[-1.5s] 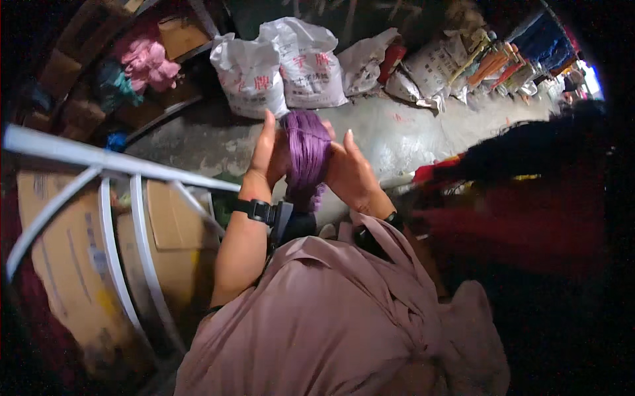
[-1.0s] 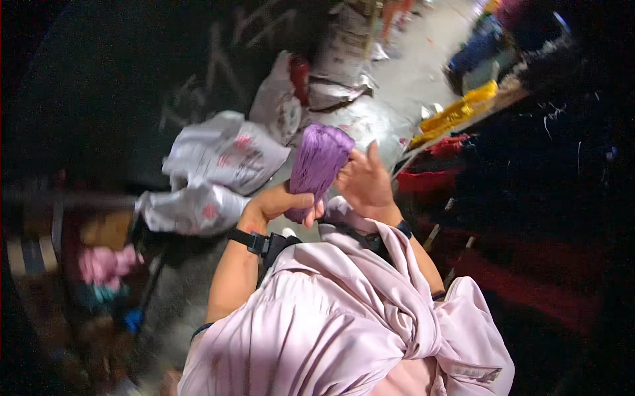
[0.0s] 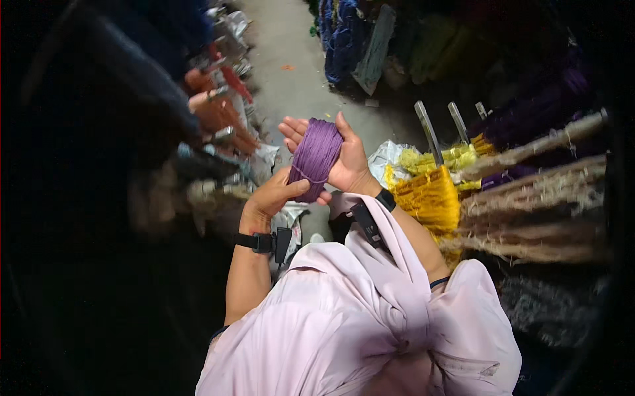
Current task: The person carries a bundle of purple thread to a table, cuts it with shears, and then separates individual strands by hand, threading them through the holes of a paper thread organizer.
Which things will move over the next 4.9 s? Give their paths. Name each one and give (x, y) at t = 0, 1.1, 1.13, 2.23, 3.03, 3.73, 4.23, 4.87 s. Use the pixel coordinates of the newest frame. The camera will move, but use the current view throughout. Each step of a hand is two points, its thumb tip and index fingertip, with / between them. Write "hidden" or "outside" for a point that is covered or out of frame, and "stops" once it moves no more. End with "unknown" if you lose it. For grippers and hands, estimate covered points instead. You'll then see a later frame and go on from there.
purple thread skein: (315, 158) outside outside outside outside outside outside (129, 14)
left hand: (307, 187)/(323, 178) outside outside outside outside outside outside (118, 27)/(116, 30)
right hand: (342, 113)/(300, 120) outside outside outside outside outside outside (132, 7)/(129, 7)

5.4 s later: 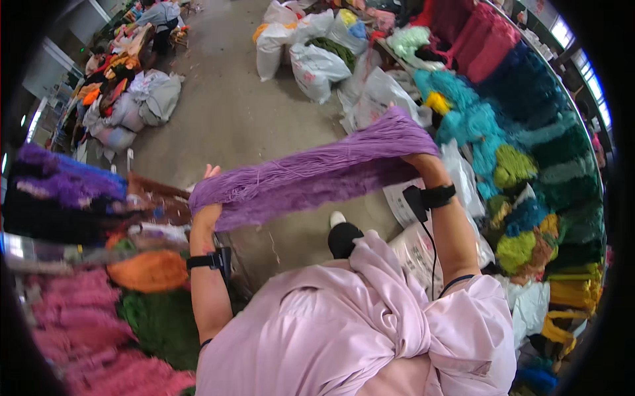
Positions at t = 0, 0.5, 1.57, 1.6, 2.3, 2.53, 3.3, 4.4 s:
purple thread skein: (316, 173) (237, 61) (213, 1) (213, 0) outside outside outside outside
left hand: (217, 181)/(216, 166) (184, 67)/(181, 67) (187, 9)/(188, 10) (188, 8)/(190, 8) outside outside outside outside
right hand: (393, 132)/(397, 107) (272, 47)/(279, 33) outside outside outside outside outside outside

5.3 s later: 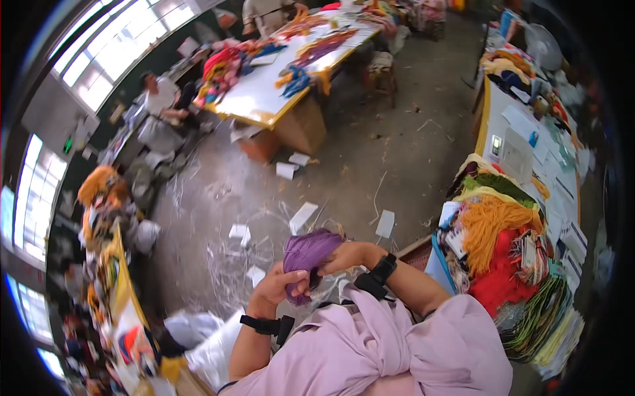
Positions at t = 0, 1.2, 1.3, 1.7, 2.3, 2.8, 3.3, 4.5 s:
purple thread skein: (308, 255) (310, 12) (308, 4) (309, 8) (309, 49) (308, 48) (309, 39) (310, 35)
black and yellow shears: hidden (337, 30) (337, 30) (337, 30) (337, 30) (332, 28) outside (334, 31)
left hand: (303, 273)/(305, 276) (274, 5)/(281, 10) outside (301, 4)/(306, 8) (312, 50)/(321, 51) (312, 49)/(320, 50) (307, 38)/(312, 41) (323, 35)/(324, 37)
right hand: (321, 276)/(309, 270) (340, 18)/(334, 19) (339, 22)/(335, 25) (354, 33)/(355, 36) (339, 27)/(338, 26) (337, 26)/(335, 25) outside (334, 26)/(327, 32)

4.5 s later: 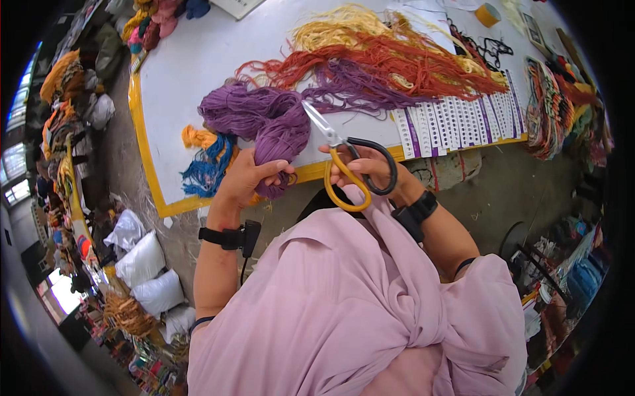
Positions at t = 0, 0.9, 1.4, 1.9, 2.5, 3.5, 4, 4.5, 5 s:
purple thread skein: (260, 121) (270, 111) (269, 103) (265, 105) (260, 105) (260, 105) (260, 106) stops
black and yellow shears: (345, 158) (344, 165) (344, 156) (340, 153) (331, 151) (327, 149) stops
left hand: (287, 164)/(286, 167) (293, 148)/(301, 163) (286, 139)/(293, 153) (292, 145)/(295, 153) (295, 146)/(297, 153) (282, 144)/(291, 167) (287, 152)/(293, 175) (280, 162)/(287, 178) (276, 165)/(283, 174)
right hand: (349, 165)/(323, 146) (340, 168)/(345, 174) (338, 156)/(339, 163) (330, 149)/(340, 156) (322, 154)/(326, 155) (317, 153)/(331, 152) (315, 158)/(329, 154) (314, 155)/(329, 153) (315, 153)/(332, 149)

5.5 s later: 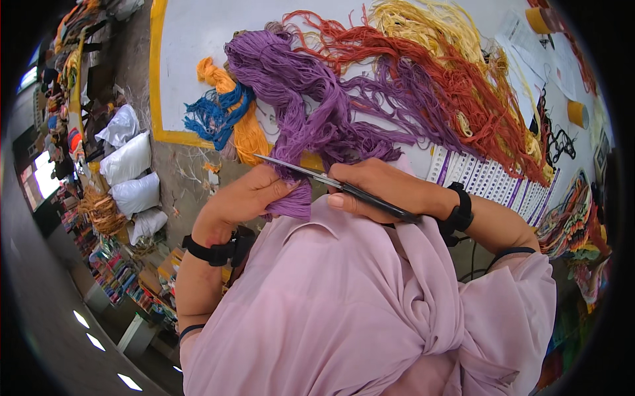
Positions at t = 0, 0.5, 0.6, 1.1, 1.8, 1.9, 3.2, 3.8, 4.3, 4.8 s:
purple thread skein: (298, 99) (300, 104) (299, 105) (304, 108) (305, 108) (307, 107) (317, 174) (330, 139) (324, 150) (343, 173)
black and yellow shears: (342, 186) (353, 192) (358, 181) (350, 209) (360, 205) (364, 204) (475, 284) (410, 298) (380, 283) (412, 292)
left hand: (297, 178)/(289, 192) (293, 190)/(285, 209) (290, 192)/(283, 209) (290, 200)/(279, 223) (302, 197)/(299, 207) (303, 198)/(299, 207) (312, 179)/(379, 199) (397, 163)/(436, 129) (389, 188)/(431, 133) (403, 201)/(442, 168)
right hand: (334, 203)/(349, 198) (339, 210)/(355, 204) (345, 197)/(359, 201) (344, 223)/(356, 217) (351, 218)/(366, 213) (353, 219)/(368, 212) (482, 260)/(503, 226) (398, 305)/(395, 277) (360, 292)/(369, 275) (458, 298)/(399, 264)

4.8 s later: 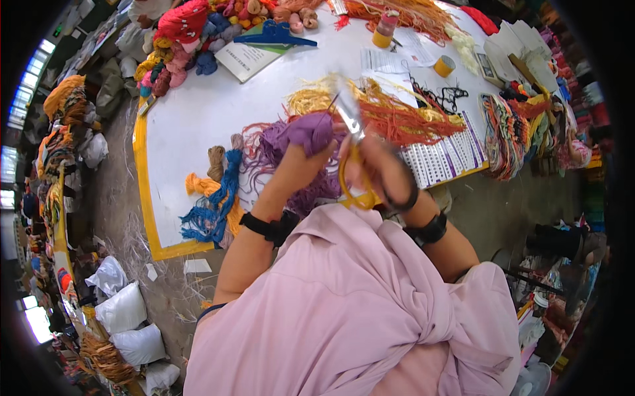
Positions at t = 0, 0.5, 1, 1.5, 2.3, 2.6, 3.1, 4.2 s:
purple thread skein: (303, 147) (306, 149) (301, 153) (299, 155) (305, 148) (302, 153) (277, 174) (281, 152)
black and yellow shears: (365, 156) (418, 124) (366, 203) (362, 199) (329, 161) (420, 166) (421, 204) (342, 150)
left hand: (335, 142)/(338, 117) (322, 146)/(335, 141) (275, 98)/(291, 92) (275, 101)/(287, 95) (276, 109)/(290, 106) (185, 121)/(212, 98) (152, 138)/(174, 114) (302, 153)/(300, 141)
right hand: (375, 128)/(348, 153) (446, 105)/(410, 109) (358, 208)/(361, 211) (352, 204)/(356, 206) (337, 142)/(339, 135) (405, 194)/(409, 155) (414, 216)/(410, 192) (334, 154)/(339, 175)

